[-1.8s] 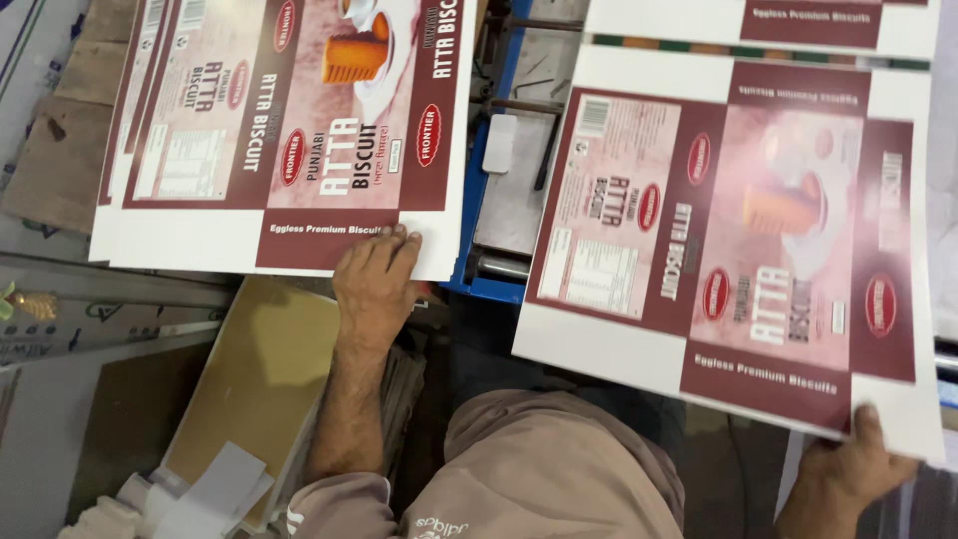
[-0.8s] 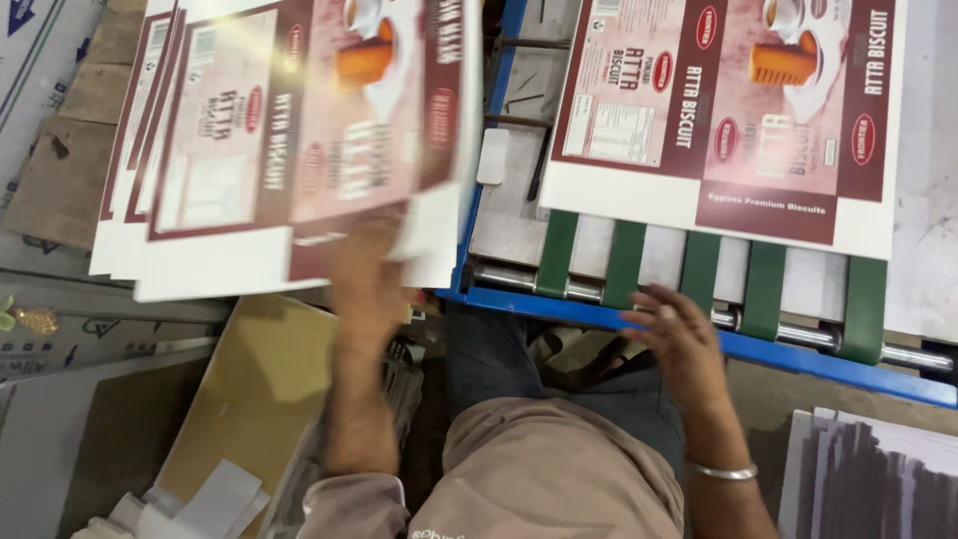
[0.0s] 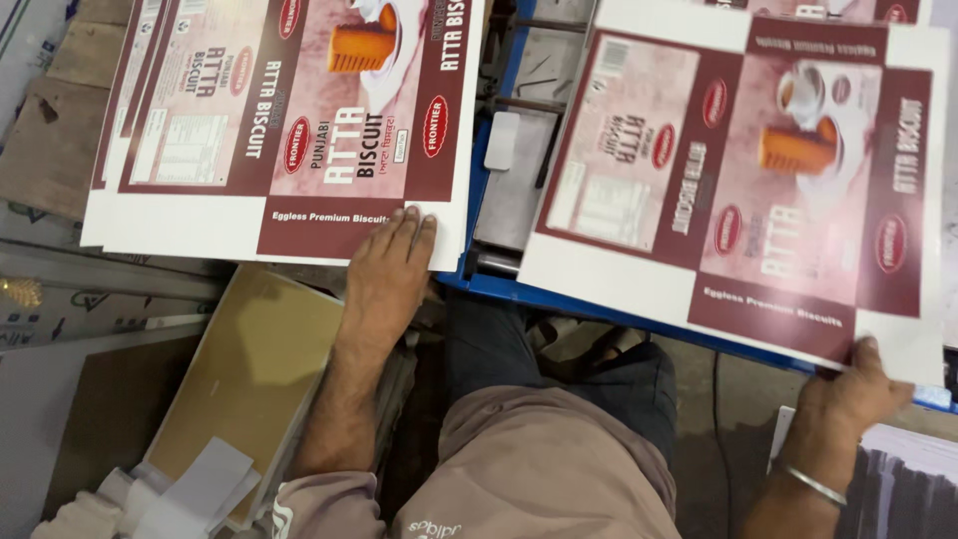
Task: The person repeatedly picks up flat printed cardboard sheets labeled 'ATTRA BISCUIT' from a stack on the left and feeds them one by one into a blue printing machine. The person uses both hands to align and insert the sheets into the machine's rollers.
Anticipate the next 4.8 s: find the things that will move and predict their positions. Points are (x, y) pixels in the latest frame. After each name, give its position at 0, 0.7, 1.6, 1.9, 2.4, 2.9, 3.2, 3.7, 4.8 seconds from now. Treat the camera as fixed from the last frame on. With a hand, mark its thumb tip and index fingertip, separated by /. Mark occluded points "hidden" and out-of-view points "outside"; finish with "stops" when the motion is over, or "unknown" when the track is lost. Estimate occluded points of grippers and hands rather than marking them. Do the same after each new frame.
printed biscuit carton sheet: (741, 183) (760, 178) (795, 98) (795, 98) (795, 98) hidden hidden hidden hidden
printed biscuit carton sheet: (292, 90) (309, 84) (427, 130) (586, 150) (756, 211) (754, 194) (758, 144) (791, 51) (791, 51)
printed biscuit carton sheet: hidden hidden (299, 107) (299, 107) (299, 107) (320, 96) (319, 99) (326, 103) (737, 234)
left hand: (420, 258)/(428, 214) (433, 273)/(429, 224) (533, 298)/(540, 260) (520, 305)/(516, 259) (436, 269)/(436, 234) (413, 263)/(421, 229) (415, 264)/(423, 230) (412, 244)/(415, 206) (410, 248)/(423, 213)
right hand: (870, 339)/(899, 338) (884, 332)/(914, 321) (605, 323)/(592, 288) (756, 297)/(774, 275) (887, 398)/(918, 393) (887, 358)/(918, 339) (870, 291)/(870, 288) (682, 298)/(671, 279) (870, 404)/(904, 381)

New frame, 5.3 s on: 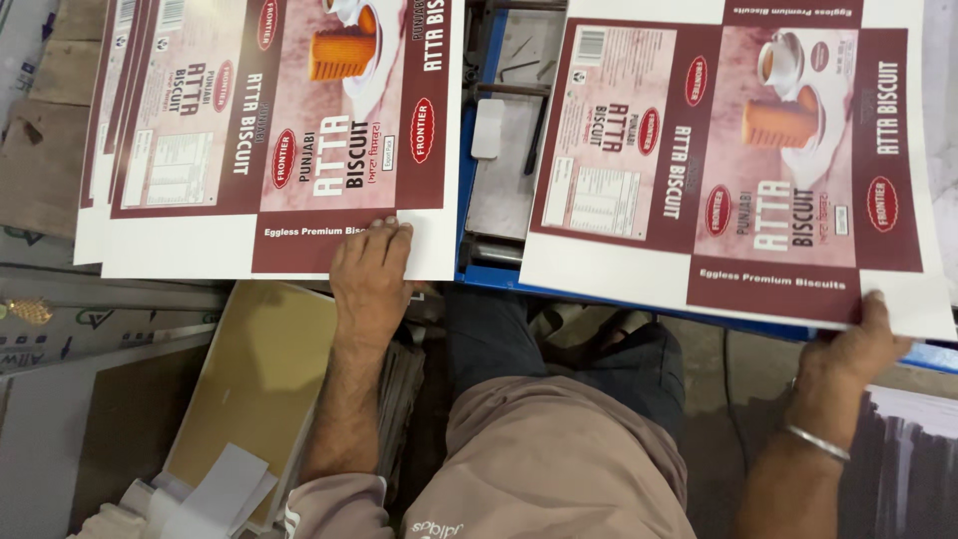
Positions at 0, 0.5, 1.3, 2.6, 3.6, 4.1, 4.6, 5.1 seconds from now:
printed biscuit carton sheet: (737, 153) (727, 76) (727, 76) hidden hidden hidden hidden hidden
printed biscuit carton sheet: (284, 105) (260, 108) (679, 142) (727, 102) (727, 102) (727, 102) hidden hidden
printed biscuit carton sheet: hidden (413, 181) (413, 181) (267, 98) (705, 149) (713, 206) (721, 128) (718, 68)
printed biscuit carton sheet: hidden hidden hidden hidden (270, 99) (264, 107) (274, 104) (253, 116)
left hand: (402, 257)/(407, 225) (342, 244)/(346, 205) (438, 254)/(415, 207) (366, 252)/(362, 214) (419, 249)/(418, 201) (405, 261)/(407, 220) (419, 276)/(417, 231) (342, 242)/(341, 203)
right hand: (874, 297)/(895, 292) (686, 278)/(675, 261) (853, 287)/(883, 263) (746, 284)/(733, 273) (858, 307)/(889, 288) (868, 382)/(896, 352) (856, 273)/(858, 263) (670, 286)/(659, 265)

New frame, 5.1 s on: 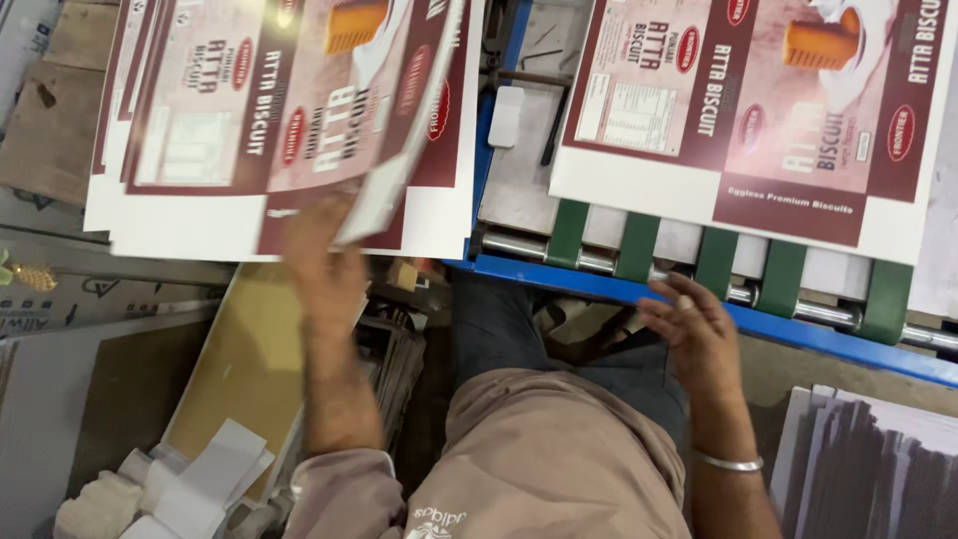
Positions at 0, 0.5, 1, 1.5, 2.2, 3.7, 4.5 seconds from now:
printed biscuit carton sheet: (277, 97) (564, 132) (760, 197) (745, 189) (755, 97) hidden hidden
printed biscuit carton sheet: (434, 180) (434, 180) (434, 180) (298, 93) (282, 90) (740, 203) (754, 91)
left hand: (358, 230)/(360, 191) (534, 303)/(519, 246) (417, 239)/(423, 208) (407, 243)/(414, 209) (378, 241)/(384, 199) (410, 240)/(418, 212) (362, 231)/(369, 185)
right hand: (681, 296)/(671, 274) (730, 280)/(742, 254) (894, 375)/(918, 366) (888, 361)/(909, 346) (738, 289)/(723, 276) (899, 387)/(929, 370) (747, 282)/(733, 269)

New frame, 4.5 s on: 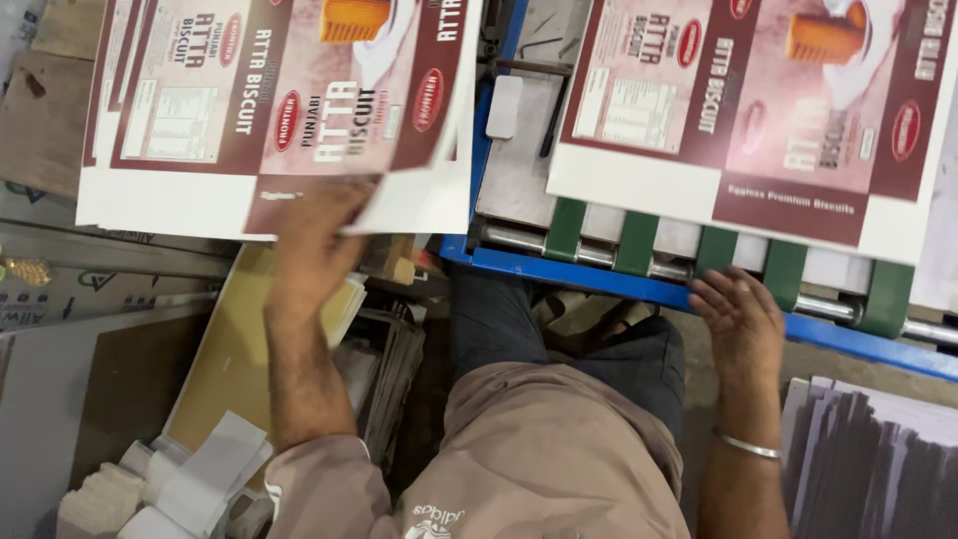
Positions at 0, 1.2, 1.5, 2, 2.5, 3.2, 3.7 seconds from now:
printed biscuit carton sheet: (284, 78) (740, 207) (740, 192) (765, 111) (818, 27) (818, 27) hidden
printed biscuit carton sheet: hidden (289, 81) (290, 85) (304, 79) (413, 101) (742, 175) (742, 192)
printed biscuit carton sheet: hidden hidden hidden hidden (163, 77) (163, 77) (296, 78)
left hand: (357, 231)/(364, 185) (411, 235)/(420, 204) (403, 238)/(413, 212) (417, 253)/(424, 210) (548, 290)/(541, 242) (403, 218)/(407, 181) (405, 243)/(411, 208)
right hand: (743, 279)/(730, 266) (879, 378)/(902, 362) (882, 372)/(914, 345) (793, 280)/(782, 278) (599, 295)/(587, 273) (875, 340)/(898, 322) (880, 372)/(910, 345)

